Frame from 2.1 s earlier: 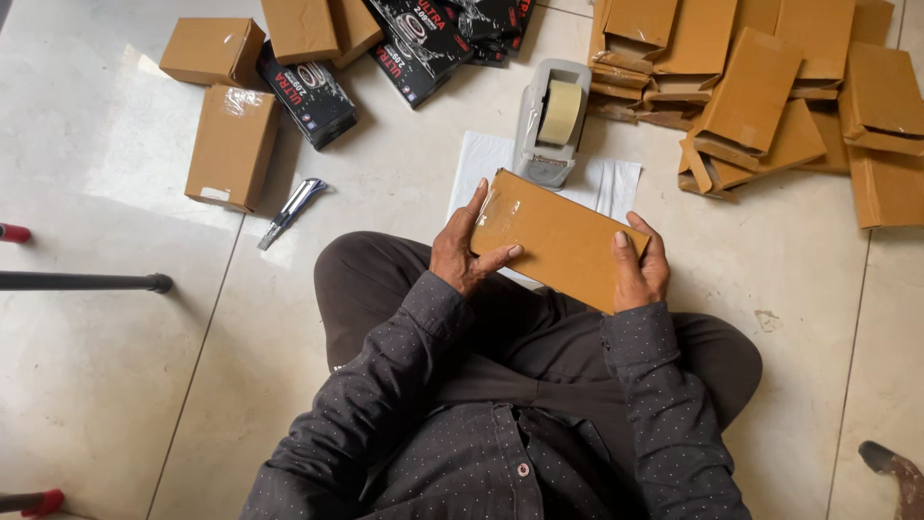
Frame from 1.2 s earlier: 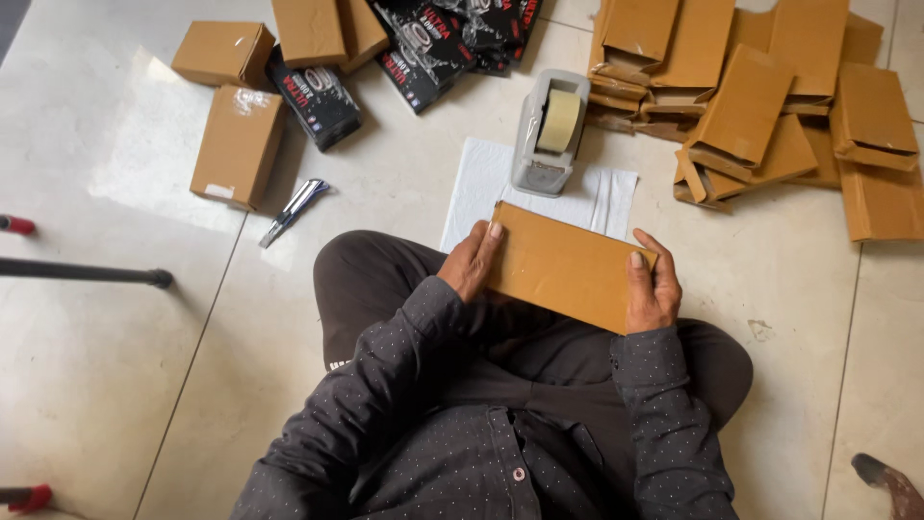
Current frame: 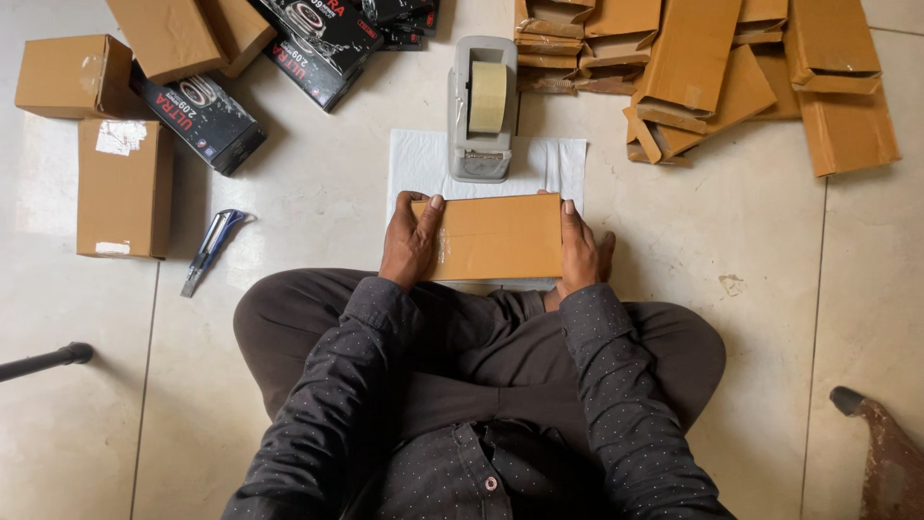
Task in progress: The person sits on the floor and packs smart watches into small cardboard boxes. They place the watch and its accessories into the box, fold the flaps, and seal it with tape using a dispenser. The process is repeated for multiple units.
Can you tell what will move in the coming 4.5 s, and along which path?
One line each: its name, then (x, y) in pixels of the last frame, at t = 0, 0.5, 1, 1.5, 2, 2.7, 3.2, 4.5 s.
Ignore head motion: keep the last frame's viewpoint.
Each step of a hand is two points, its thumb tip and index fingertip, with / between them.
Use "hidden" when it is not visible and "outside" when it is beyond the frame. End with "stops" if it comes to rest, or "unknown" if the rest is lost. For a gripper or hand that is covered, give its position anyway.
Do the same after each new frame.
small brown cardboard box: (491, 237) (490, 230) (494, 199) (489, 201) (491, 204) (483, 208) stops
left hand: (438, 196)/(429, 200) (424, 185)/(429, 196) (470, 181)/(439, 157) (468, 183)/(450, 176) (475, 186)/(448, 167) (471, 181)/(453, 177) (483, 203)/(478, 183) (480, 199)/(474, 185)
right hand: (571, 209)/(550, 199) (559, 202)/(551, 199) (482, 198)/(549, 163) (480, 196)/(530, 170) (491, 194)/(531, 172) (490, 190)/(518, 180) (489, 199)/(488, 180) (489, 195)/(487, 182)

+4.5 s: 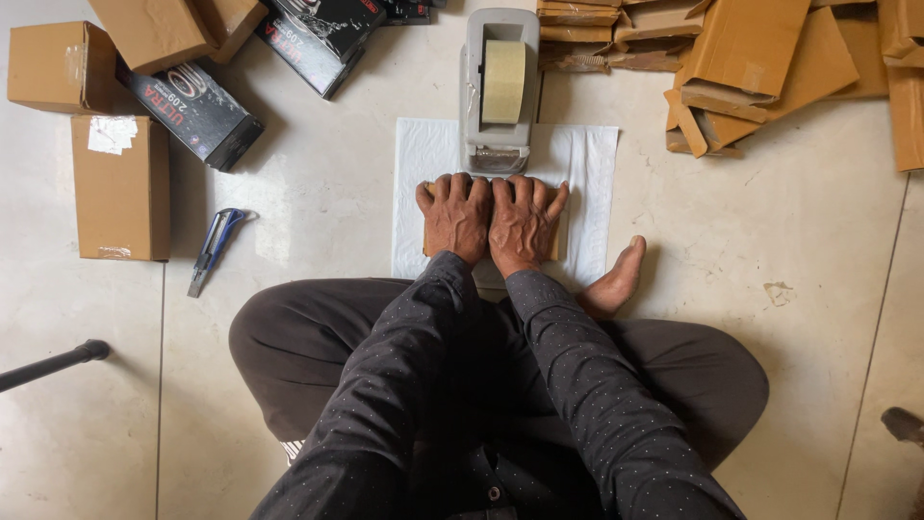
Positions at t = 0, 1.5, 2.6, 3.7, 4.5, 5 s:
small brown cardboard box: (491, 221) (495, 218) (502, 221) (501, 216) (501, 210) (499, 200)
left hand: (488, 205)/(482, 188) (476, 223)/(444, 177) (463, 196)/(428, 169) (462, 265)/(472, 186) (472, 190)/(451, 176) (481, 178)/(447, 173)
right hand: (499, 200)/(497, 184) (533, 202)/(553, 168) (526, 201)/(573, 182) (536, 256)/(540, 186) (543, 191)/(560, 175) (539, 177)/(561, 150)

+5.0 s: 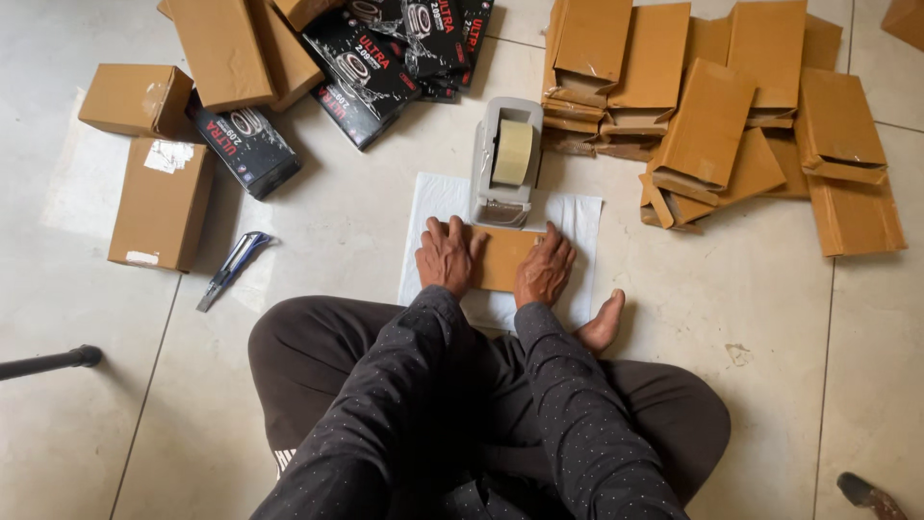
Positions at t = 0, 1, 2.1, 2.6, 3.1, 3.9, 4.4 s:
left hand: (484, 238)/(455, 233) (474, 315)/(460, 231) (499, 248)/(469, 226) (489, 247)/(471, 227) (482, 242)/(471, 227) (491, 235)/(472, 228) (498, 250)/(448, 222)
right hand: (533, 241)/(551, 221) (482, 299)/(516, 236) (510, 262)/(531, 232) (502, 256)/(536, 235) (519, 248)/(530, 237) (510, 242)/(540, 235) (517, 246)/(554, 236)

